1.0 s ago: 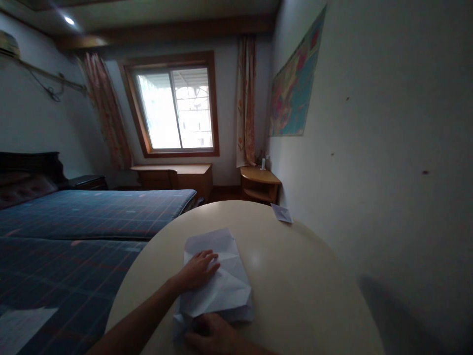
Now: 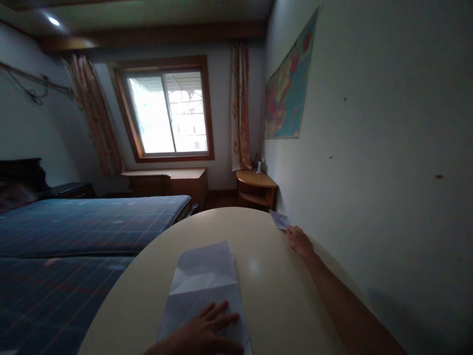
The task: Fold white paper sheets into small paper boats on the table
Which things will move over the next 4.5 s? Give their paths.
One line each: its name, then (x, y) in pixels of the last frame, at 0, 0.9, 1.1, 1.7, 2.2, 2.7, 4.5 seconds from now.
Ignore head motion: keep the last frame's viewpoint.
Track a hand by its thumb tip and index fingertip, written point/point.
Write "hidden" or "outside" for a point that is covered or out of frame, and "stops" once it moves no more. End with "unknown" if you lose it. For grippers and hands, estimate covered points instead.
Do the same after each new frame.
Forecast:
white paper sheet with folds: (267, 238) (225, 276) (223, 284) (221, 289) (246, 299) (230, 289) (227, 294)
left hand: outside (221, 284)/(216, 266) (218, 294)/(212, 269) (212, 285)/(202, 265) (233, 317)/(231, 292) (208, 284)/(210, 292) unknown

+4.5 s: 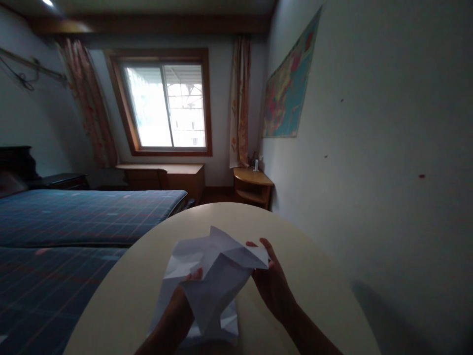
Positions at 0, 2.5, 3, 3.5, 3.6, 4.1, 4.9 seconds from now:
white paper sheet with folds: (220, 276) (214, 279) (196, 291) (199, 289) (198, 290) (196, 290) (186, 267)
right hand: (271, 261)/(262, 240) (226, 297)/(198, 320) (182, 315)/(161, 327) unknown

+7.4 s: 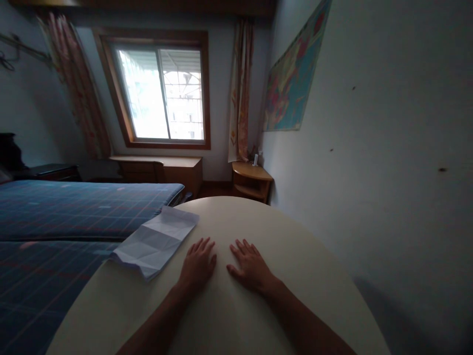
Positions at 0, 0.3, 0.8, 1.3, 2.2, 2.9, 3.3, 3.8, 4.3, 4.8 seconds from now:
white paper sheet with folds: (155, 242) (155, 242) (153, 238) (155, 237) (206, 246) (233, 268) (240, 273) stops
left hand: (213, 254)/(214, 242) (182, 242)/(180, 229) (172, 240)/(173, 245) (173, 235)/(174, 239) (217, 259)/(222, 263) (222, 266)/(215, 248) (225, 271)/(224, 252) (226, 268)/(222, 249) (208, 256)/(210, 245) (229, 274)/(229, 255)

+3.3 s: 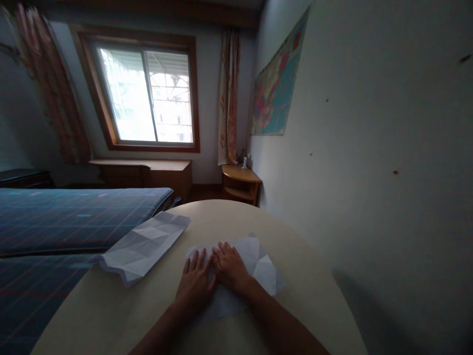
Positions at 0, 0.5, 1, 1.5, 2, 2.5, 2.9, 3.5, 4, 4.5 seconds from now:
white paper sheet with folds: (231, 275) (231, 275) (231, 275) (231, 275) (232, 275) (227, 264) (222, 272) (226, 277) stops
left hand: (215, 274)/(213, 255) (215, 271)/(211, 252) (198, 260)/(200, 249) (218, 277)/(219, 257) (219, 278)/(219, 258) (213, 275)/(207, 257) (197, 265)/(191, 246) (215, 277)/(213, 250) (204, 266)/(201, 243) (204, 265)/(203, 265)
right hand: (213, 256)/(211, 248) (241, 247)/(246, 235) (229, 262)/(232, 246) (242, 251)/(247, 239) (237, 254)/(240, 241) (224, 272)/(236, 250) (229, 266)/(234, 245) (234, 278)/(229, 255) (235, 275)/(222, 264) (236, 262)/(226, 259)

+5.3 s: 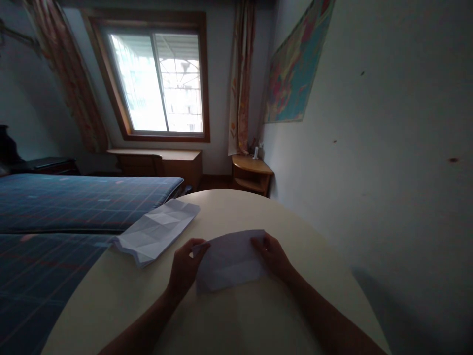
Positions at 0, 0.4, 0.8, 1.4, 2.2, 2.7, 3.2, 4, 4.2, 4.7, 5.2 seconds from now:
white paper sheet with folds: (231, 260) (231, 254) (234, 266) (236, 270) (235, 269) (240, 284) (239, 274) (228, 252) (227, 250) (225, 249) (223, 246)
left hand: (209, 243)/(207, 246) (208, 242)/(196, 232) (212, 250)/(200, 226) (229, 279)/(231, 255) (227, 276)/(229, 256) (218, 270)/(228, 262) (224, 276)/(229, 255) (218, 273)/(225, 257) (220, 278)/(223, 257) (219, 273)/(222, 265) (217, 263)/(224, 257)
right hand: (253, 238)/(250, 240) (255, 232)/(256, 240) (249, 239)/(250, 237) (233, 257)/(228, 242) (227, 258)/(232, 241) (233, 281)/(223, 255) (233, 256)/(233, 239) (235, 271)/(230, 251) (235, 299)/(228, 255) (238, 273)/(232, 270) (240, 253)/(242, 260)

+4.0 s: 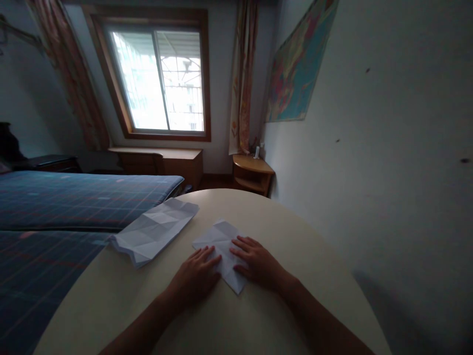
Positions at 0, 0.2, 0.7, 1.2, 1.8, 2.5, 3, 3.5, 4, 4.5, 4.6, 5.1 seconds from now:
white paper sheet with folds: (225, 253) (225, 251) (223, 250) (220, 247) (219, 249) (224, 253) (220, 265) stops
left hand: (216, 274)/(222, 258) (217, 279)/(221, 258) (216, 274)/(220, 267) (214, 265)/(221, 258) (218, 272)/(227, 269) (220, 275)/(225, 279) (216, 281)/(228, 269) (216, 281)/(229, 267) stops
right hand: (232, 273)/(228, 252) (232, 303)/(226, 256) (236, 275)/(230, 271) (238, 255)/(240, 262) (239, 249)/(240, 247) (229, 270)/(228, 250) (236, 263)/(238, 243) (223, 290)/(229, 253) (228, 288)/(231, 253) (226, 307)/(229, 273) (228, 310)/(232, 288) (236, 273)/(236, 254)

